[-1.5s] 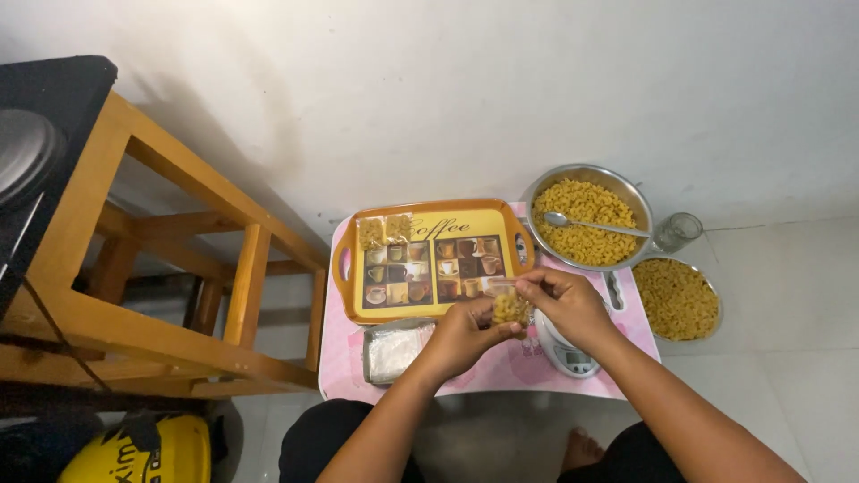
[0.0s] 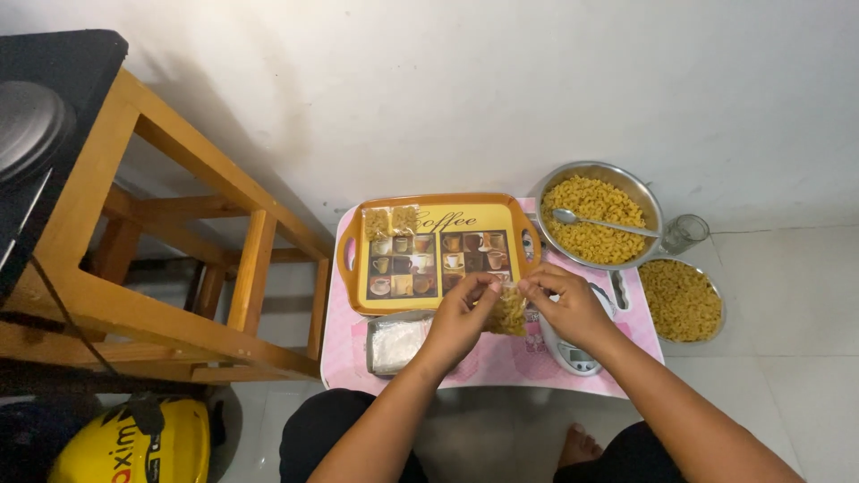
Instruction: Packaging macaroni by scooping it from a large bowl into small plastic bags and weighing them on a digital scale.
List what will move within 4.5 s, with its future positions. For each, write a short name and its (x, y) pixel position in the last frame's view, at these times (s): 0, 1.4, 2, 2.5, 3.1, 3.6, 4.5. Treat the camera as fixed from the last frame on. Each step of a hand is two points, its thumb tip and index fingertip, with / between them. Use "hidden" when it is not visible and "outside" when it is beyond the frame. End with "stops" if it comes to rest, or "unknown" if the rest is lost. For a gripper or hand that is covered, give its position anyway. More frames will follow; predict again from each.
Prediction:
small plastic packet of macaroni: (506, 310) (462, 269) (378, 257) stops
left hand: (497, 288)/(503, 285) (454, 249)/(451, 248) (370, 251)/(370, 253) (364, 251)/(357, 241) (363, 263)/(375, 246) (368, 264)/(384, 257) (360, 257)/(361, 257)
right hand: (524, 285)/(523, 298) (527, 285)/(522, 276) (525, 298)/(519, 286) (526, 301)/(519, 286) (529, 301)/(522, 286) (531, 299)/(523, 284) (535, 294)/(530, 279)

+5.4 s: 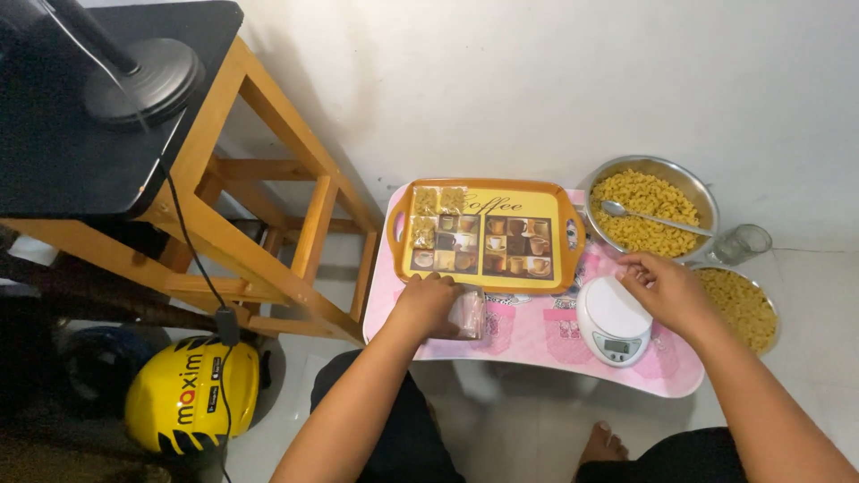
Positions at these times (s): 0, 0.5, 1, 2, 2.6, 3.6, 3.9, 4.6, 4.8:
small clear plastic bag: hidden hidden (532, 279) (547, 286) (542, 291) (543, 268) stops
long metal spoon: (654, 219) (654, 219) (654, 219) (654, 219) (654, 219) (677, 222) (717, 221) (699, 227) (699, 228)
left hand: (450, 329)/(457, 292) (455, 330)/(464, 289) (537, 306)/(539, 264) (536, 313)/(551, 268) (558, 309)/(561, 272) (552, 286)/(544, 253) stops
right hand: (625, 279)/(625, 266) (625, 279)/(626, 264) (585, 297)/(574, 279) (584, 301)/(568, 293) (572, 302)/(562, 295) (708, 228)/(704, 227) (760, 223)/(740, 223) (734, 233)/(717, 231) (738, 236)/(720, 233)

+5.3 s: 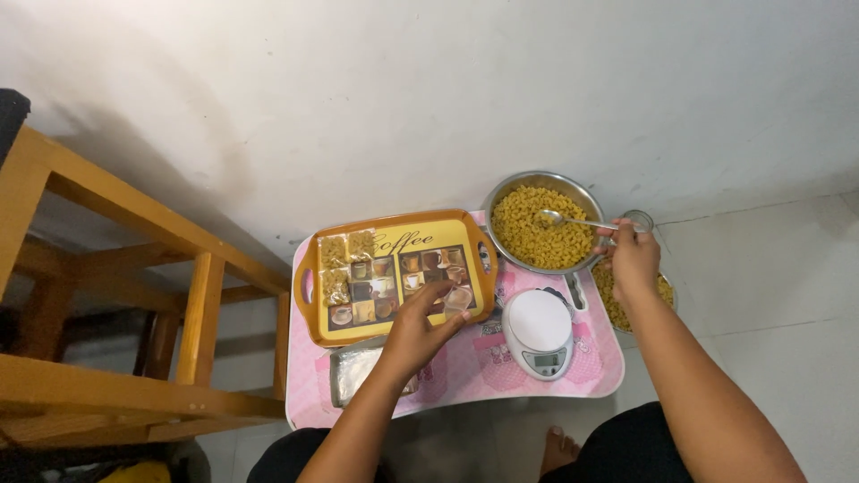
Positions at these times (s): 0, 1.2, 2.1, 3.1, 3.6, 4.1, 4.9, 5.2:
long metal spoon: (585, 223) (539, 244) (562, 231) (564, 230) (511, 273) (559, 231) stops
right hand: (629, 225)/(613, 225) (577, 238)/(562, 240) (594, 232)/(583, 230) (601, 226)/(587, 225) (544, 267)/(530, 269) (586, 230)/(577, 229) stops

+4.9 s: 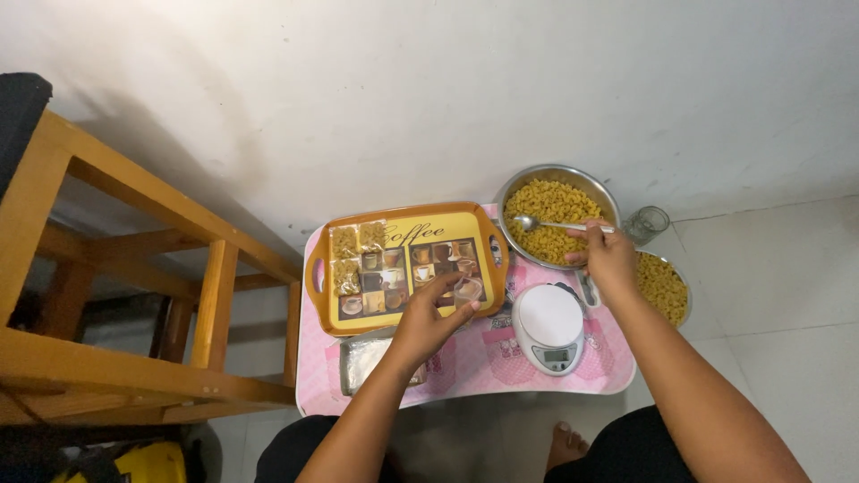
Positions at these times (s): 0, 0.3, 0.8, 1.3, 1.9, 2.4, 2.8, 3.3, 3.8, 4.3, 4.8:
long metal spoon: (564, 225) (568, 227) (569, 227) (541, 245) (575, 224) (572, 227) (566, 227) (575, 222) (521, 271) (581, 222) (572, 230)
right hand: (597, 225)/(586, 225) (599, 225)/(587, 224) (604, 226)/(592, 224) (586, 233)/(569, 235) (603, 222)/(591, 223) (604, 229)/(592, 226) (600, 228)/(589, 226) (614, 221)/(599, 219) (552, 271)/(538, 272) (612, 222)/(598, 223) (605, 227)/(592, 226)

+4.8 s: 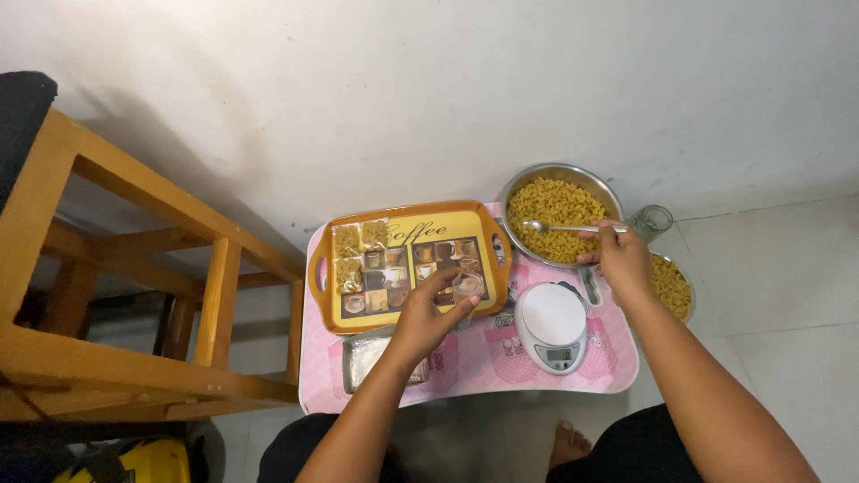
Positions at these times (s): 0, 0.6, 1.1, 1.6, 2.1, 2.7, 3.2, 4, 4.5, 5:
long metal spoon: (573, 228) (581, 223) (555, 233) (513, 272) (573, 220) (572, 225) (580, 225) (518, 269) (573, 223) (574, 226)
right hand: (606, 226)/(594, 225) (618, 225)/(604, 221) (599, 227)/(582, 227) (543, 275)/(532, 271) (602, 223)/(588, 222) (605, 228)/(592, 225) (618, 227)/(605, 224) (548, 272)/(534, 270) (601, 223)/(590, 223) (609, 228)/(596, 225)

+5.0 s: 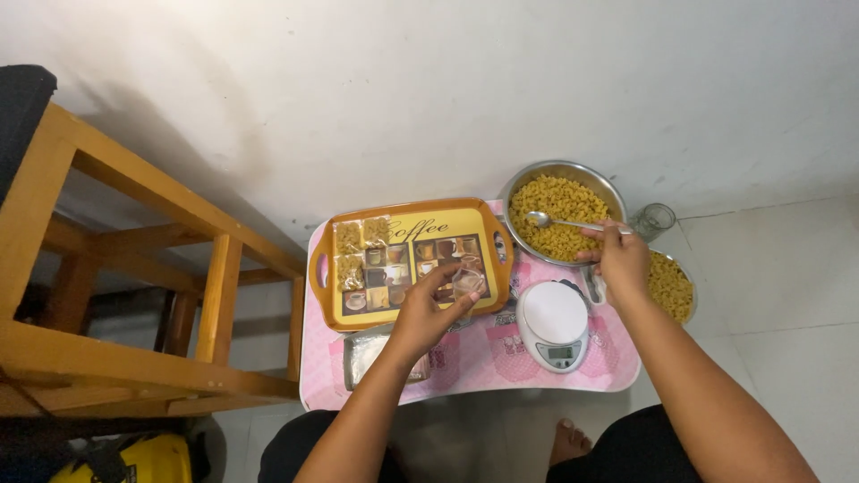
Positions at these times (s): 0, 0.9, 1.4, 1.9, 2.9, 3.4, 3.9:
long metal spoon: (577, 224) (532, 251) (568, 217) (577, 227) (551, 239) (540, 248) (571, 224)
right hand: (613, 227)/(600, 224) (580, 244)/(561, 247) (604, 220)/(589, 221) (605, 226)/(592, 225) (596, 230)/(578, 232) (575, 252)/(559, 251) (598, 224)/(587, 225)

